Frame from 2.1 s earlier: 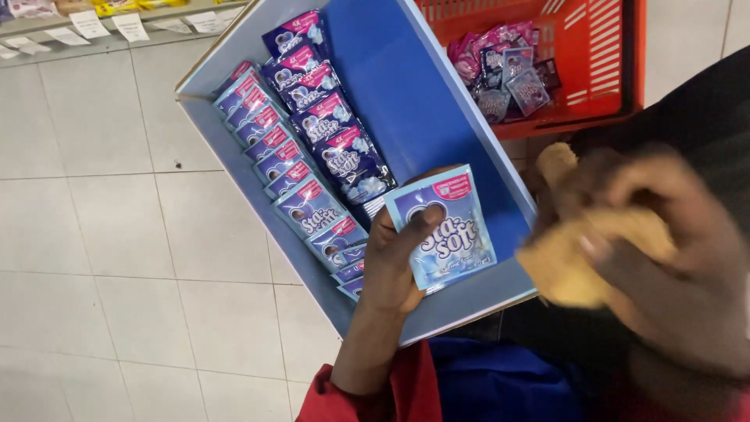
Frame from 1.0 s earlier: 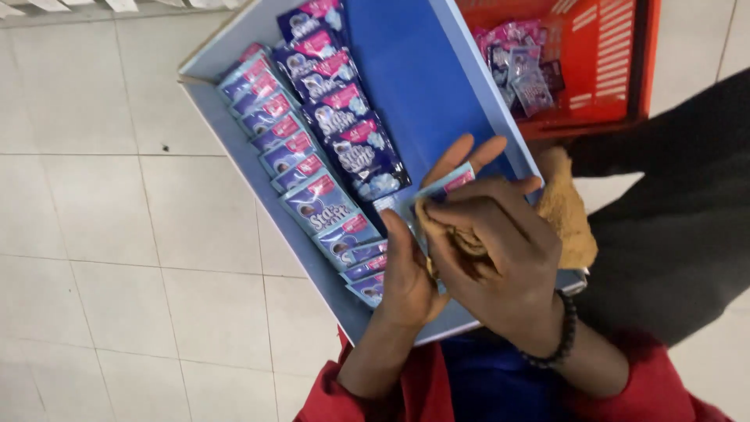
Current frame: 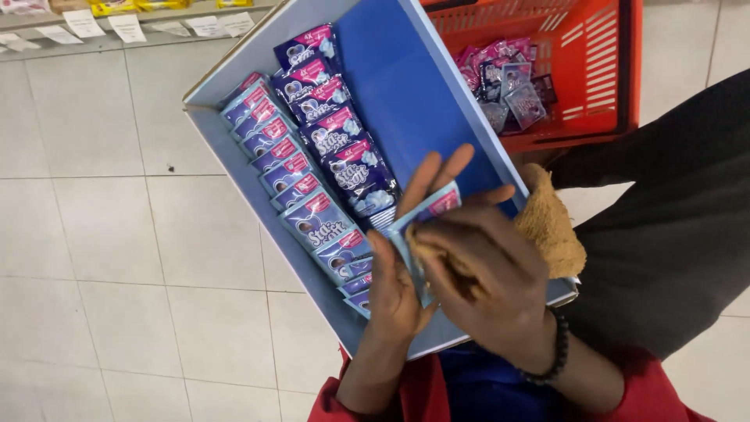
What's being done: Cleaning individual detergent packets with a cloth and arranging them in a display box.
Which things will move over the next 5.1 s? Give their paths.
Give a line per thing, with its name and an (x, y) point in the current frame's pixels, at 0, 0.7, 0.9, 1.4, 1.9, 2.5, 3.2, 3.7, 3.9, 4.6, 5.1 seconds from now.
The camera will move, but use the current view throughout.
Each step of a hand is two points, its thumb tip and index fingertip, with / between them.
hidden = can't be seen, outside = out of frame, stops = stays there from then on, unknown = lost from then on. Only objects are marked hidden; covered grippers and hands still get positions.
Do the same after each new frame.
light blue Sta-soft packet: (420, 229) (406, 215) (396, 228) (388, 221) (395, 227) (403, 231) (436, 228) (443, 235) (431, 231) (455, 256) (458, 236)
tan cleaning cloth: (539, 229) (536, 236) (490, 246) (499, 227) (536, 203) (518, 196) (520, 191) (521, 174) (546, 202) (526, 203) (506, 218)
left hand: (372, 239)/(434, 157) (386, 222)/(432, 167) (361, 212)/(395, 163) (349, 207)/(377, 152) (370, 205)/(394, 154) (404, 207)/(413, 159) (452, 217)/(458, 171) (425, 208)/(463, 167) (386, 206)/(444, 155) (436, 249)/(484, 158) (481, 240)/(481, 158)
right hand: (414, 248)/(415, 237) (418, 271)/(408, 236) (509, 251)/(509, 198) (533, 247)/(546, 184) (578, 162)/(559, 168) (558, 171)/(562, 154) (565, 202)/(572, 199) (529, 211)/(550, 191) (580, 232)/(602, 210) (467, 217)/(467, 209) (482, 199)/(496, 197)

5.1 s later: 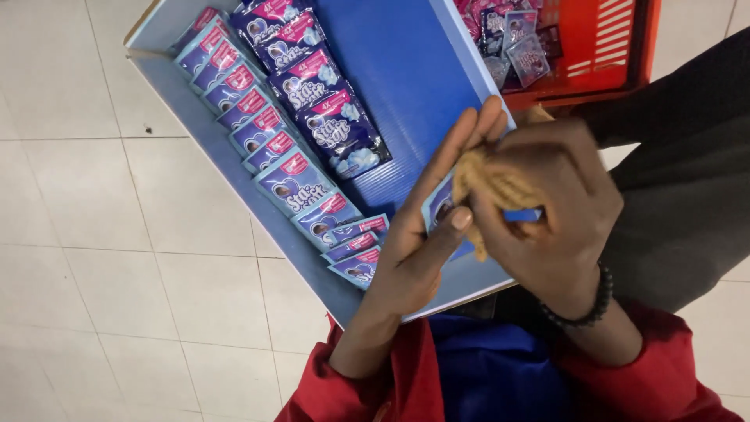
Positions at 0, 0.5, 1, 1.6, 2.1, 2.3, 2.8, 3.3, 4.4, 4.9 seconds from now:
light blue Sta-soft packet: (442, 206) (446, 206) (423, 201) (411, 190) (411, 195) (412, 195) (428, 197) (422, 197) (389, 193) (390, 191)
tan cleaning cloth: (498, 185) (497, 180) (508, 172) (506, 195) (553, 125) (554, 118) (567, 121) (568, 118) (551, 177) (551, 174)
left hand: (466, 211)/(472, 114) (469, 204)/(474, 118) (386, 186)/(410, 110) (370, 171)/(377, 97) (363, 187)/(409, 96) (361, 179)/(420, 94) (382, 187)/(441, 102) (377, 188)/(437, 101) (330, 185)/(376, 95) (335, 186)/(371, 94)
right hand: (471, 163)/(487, 161) (461, 165)/(489, 152) (464, 163)/(481, 161) (469, 196)/(481, 182) (436, 200)/(453, 191) (438, 176)/(463, 188) (446, 164)/(463, 179) (443, 180)/(465, 184) (413, 225)/(428, 230) (419, 229)/(419, 235)

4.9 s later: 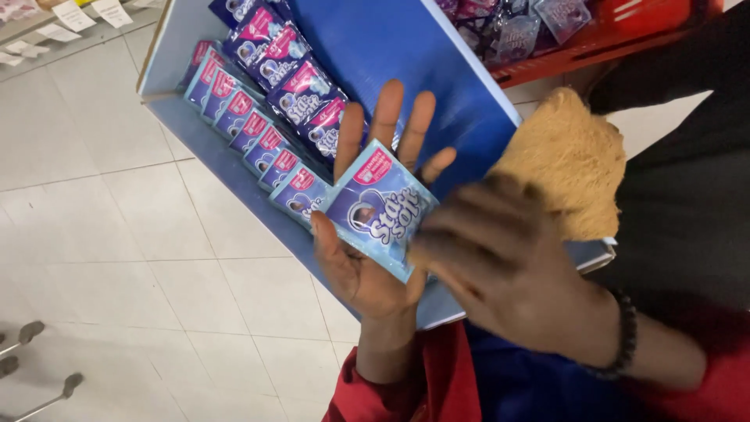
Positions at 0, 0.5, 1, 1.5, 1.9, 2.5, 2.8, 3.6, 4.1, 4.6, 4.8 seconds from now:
light blue Sta-soft packet: (380, 210) (384, 211) (372, 204) (384, 204) (441, 214) (409, 186) (364, 177) (392, 186) (406, 191) (447, 183) (444, 188)
tan cleaning cloth: (560, 170) (564, 163) (547, 169) (554, 173) (526, 263) (555, 176) (529, 187) (548, 183) (551, 184) (502, 203) (499, 207)
left hand: (316, 217)/(350, 109) (326, 219)/(361, 110) (312, 205)/(332, 137) (322, 201)/(364, 164) (404, 235)/(434, 175) (372, 238)/(419, 103) (308, 204)/(348, 111) (342, 224)/(365, 112) (349, 227)/(371, 118) (404, 246)/(453, 125) (409, 250)/(461, 130)
right hand: (417, 245)/(417, 251) (419, 238)/(416, 243) (420, 270)/(401, 238) (430, 241)/(425, 233) (502, 201)/(507, 193) (423, 239)/(427, 201) (403, 283)/(376, 228) (408, 260)/(410, 206) (419, 244)/(419, 227) (448, 182)/(460, 174) (449, 186)/(467, 172)

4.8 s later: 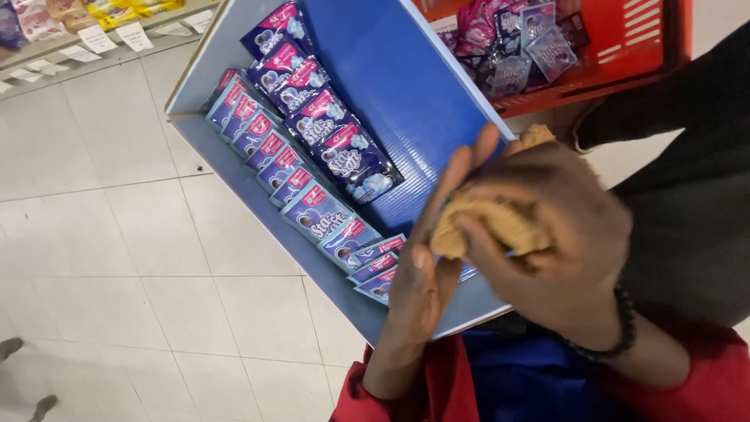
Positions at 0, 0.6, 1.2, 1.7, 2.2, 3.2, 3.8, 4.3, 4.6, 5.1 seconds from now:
light blue Sta-soft packet: (451, 202) hidden hidden (432, 199) (405, 207) (395, 202) (396, 201) (443, 202) (574, 85) (567, 44)
tan cleaning cloth: (498, 220) (502, 225) (502, 231) (548, 199) (500, 211) (511, 213) (525, 213) (518, 218) (562, 190) (576, 191)
left hand: (422, 253)/(465, 154) (437, 252)/(467, 242) (427, 260)/(458, 152) (387, 254)/(418, 170) (371, 243)/(401, 144) (345, 219)/(375, 149) (380, 210)/(381, 150) (408, 259)/(414, 141) (425, 232)/(427, 145) (495, 224)/(491, 166)
right hand: (455, 202)/(470, 189) (452, 210)/(477, 197) (463, 208)/(468, 199) (431, 235)/(429, 228) (453, 196)/(462, 186) (487, 198)/(469, 183) (475, 202)/(480, 196) (496, 195)/(472, 162) (612, 130)/(585, 175) (597, 121)/(567, 82)

